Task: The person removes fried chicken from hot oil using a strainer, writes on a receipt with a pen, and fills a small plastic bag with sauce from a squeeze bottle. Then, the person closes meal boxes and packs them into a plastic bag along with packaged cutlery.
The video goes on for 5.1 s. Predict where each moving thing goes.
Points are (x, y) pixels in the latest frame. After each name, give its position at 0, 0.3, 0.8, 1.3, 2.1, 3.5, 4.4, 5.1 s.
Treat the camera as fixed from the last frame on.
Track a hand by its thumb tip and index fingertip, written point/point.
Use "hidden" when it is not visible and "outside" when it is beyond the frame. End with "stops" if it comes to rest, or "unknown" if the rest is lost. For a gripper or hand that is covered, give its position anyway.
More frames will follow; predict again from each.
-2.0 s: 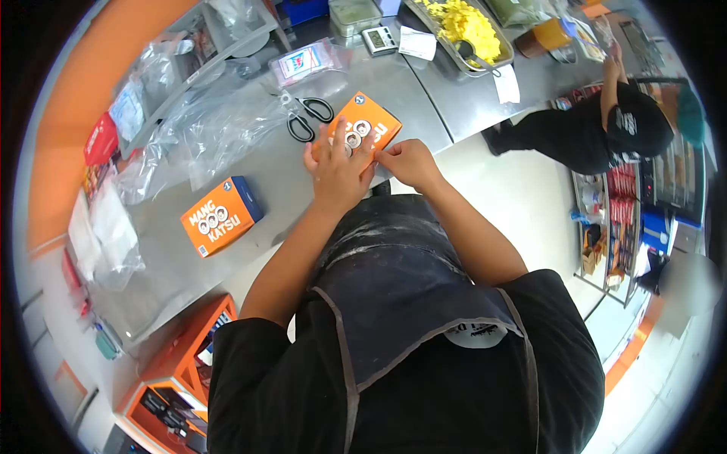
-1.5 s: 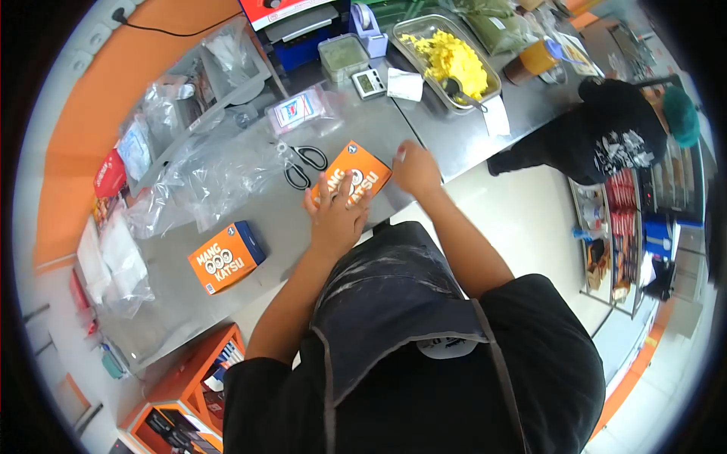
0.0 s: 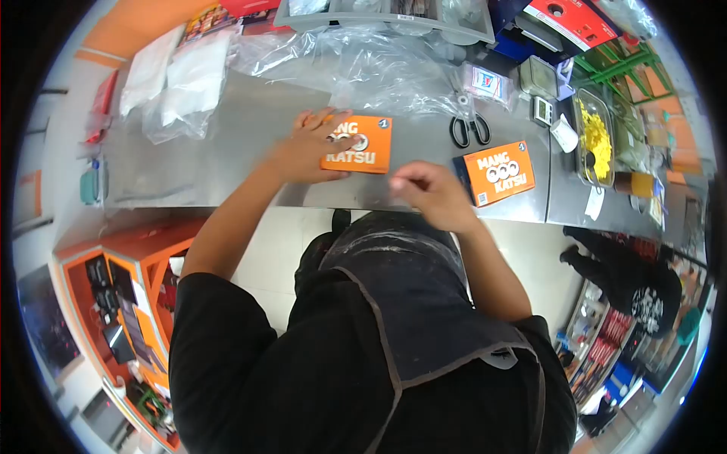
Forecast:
orange Mang Katsu meal box: (498, 174) (498, 174) (498, 174) (468, 176) (386, 166) stops
orange Mang Katsu meal box: (356, 144) (356, 142) (356, 144) (347, 154) (376, 164) stops
clear plastic carrier bag: (276, 51) (276, 51) (276, 51) (276, 51) (276, 51) (224, 149) (264, 228) (263, 236)
crumpled clear plastic wrapping: (386, 74) (386, 74) (386, 74) (386, 74) (371, 61) outside stops
left hand: (340, 174)/(360, 141) (348, 169)/(359, 138) (344, 172)/(361, 146) (337, 185)/(322, 119) (301, 97)/(299, 81) (196, 170)/(203, 156) (217, 245)/(202, 233) (195, 236)/(195, 223)
right hand: (396, 178)/(395, 179) (349, 164)/(351, 175) (372, 174)/(385, 179) (490, 168)/(501, 168) (354, 73)/(353, 52) (207, 167)/(216, 165) (292, 263)/(298, 242) (287, 280)/(270, 263)

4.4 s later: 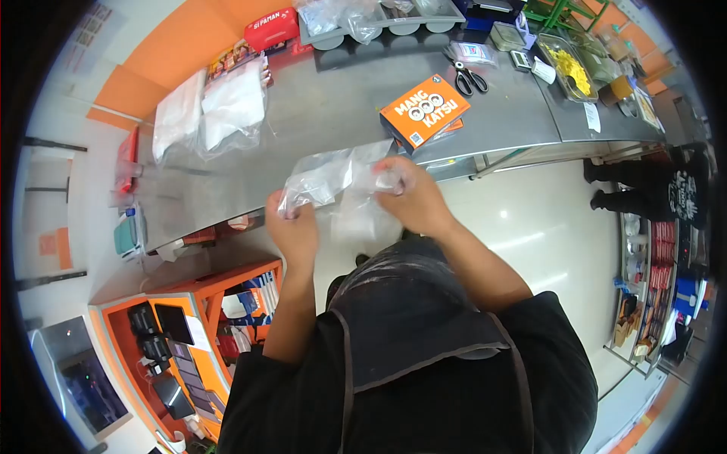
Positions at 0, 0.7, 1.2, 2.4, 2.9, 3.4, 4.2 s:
orange Mang Katsu meal box: (425, 111) (425, 111) (425, 111) (306, 131) (335, 112) (309, 134) (316, 128)
clear plastic carrier bag: (341, 191) (326, 210) (304, 188) (295, 104) (294, 122) (291, 119) (306, 131)
left hand: (304, 199)/(288, 189) (270, 216)/(267, 206) (223, 188)/(232, 167) (273, 123)/(277, 120) (278, 129)/(287, 127) (263, 119)/(274, 116) (266, 157)/(271, 154)
right hand: (387, 181)/(391, 158) (390, 188)/(376, 164) (371, 219)/(330, 208) (313, 151)/(305, 104) (324, 124)/(351, 106) (328, 146)/(289, 125) (338, 137)/(300, 120)

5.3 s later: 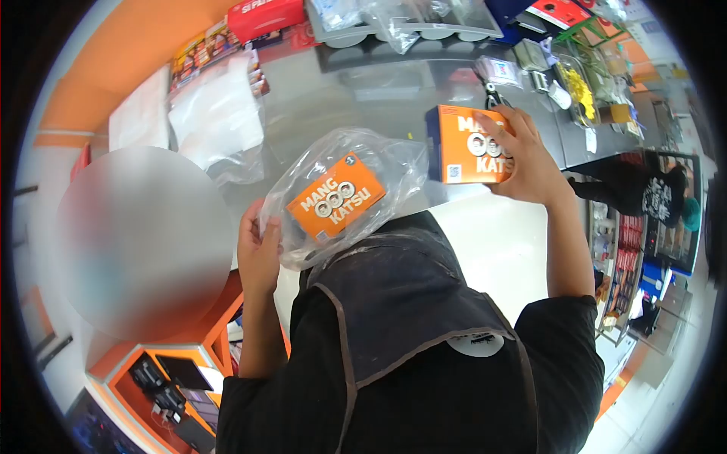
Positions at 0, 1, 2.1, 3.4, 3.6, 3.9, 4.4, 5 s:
orange Mang Katsu meal box: (471, 145) (350, 178) (386, 154) stops
clear plastic carrier bag: (341, 193) (331, 189) (382, 161) stops
crumpled clear plastic wrapping: (389, 20) (389, 20) (389, 20) (389, 20) outside outside outside outside
left hand: (275, 216)/(266, 201) (298, 256)/(286, 235) (306, 216)/(282, 199) (471, 4)/outside outside outside outside outside
right hand: (493, 175)/(474, 116) (348, 229)/(329, 219) (474, 85)/(465, 91) (425, 17)/(420, 9) (423, 19)/(416, 14) outside outside outside

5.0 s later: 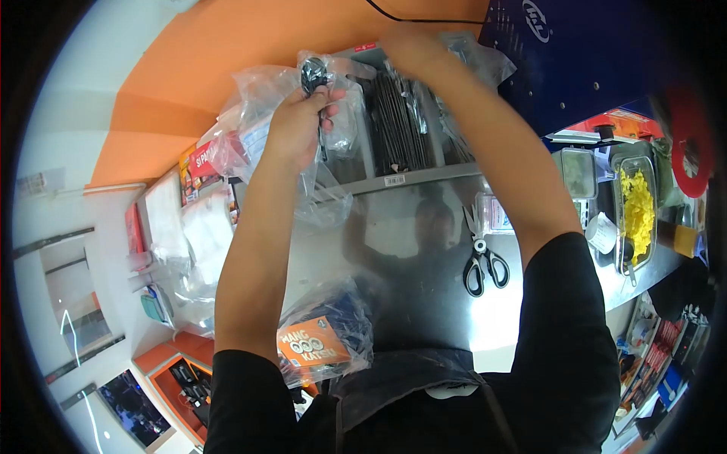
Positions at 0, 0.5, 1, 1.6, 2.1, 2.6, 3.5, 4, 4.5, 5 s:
bunch of wrapped black plastic cutlery: (316, 96) (294, 90) (335, 85) (283, 75) (296, 171) (416, 442) (395, 433) (475, 410) (527, 389) (555, 382)
left hand: (326, 83)/(334, 83) (307, 75)/(315, 75) (356, 81)/(339, 65) (331, 63)/(296, 51) (295, 126)/(302, 93) (372, 364)/(388, 320) (385, 401)/(389, 392) (458, 394)/(458, 382) (508, 375)/(504, 365) (532, 364)/(531, 357)
right hand: (387, 50)/(396, 47) (360, 84)/(373, 88) (380, 72)/(376, 63) (414, 16)/(397, 8) (363, 120)/(360, 109) (391, 380)/(390, 362) (563, 336)/(575, 329) (618, 298)/(629, 287) (621, 296)/(635, 282) (596, 340)/(610, 322)

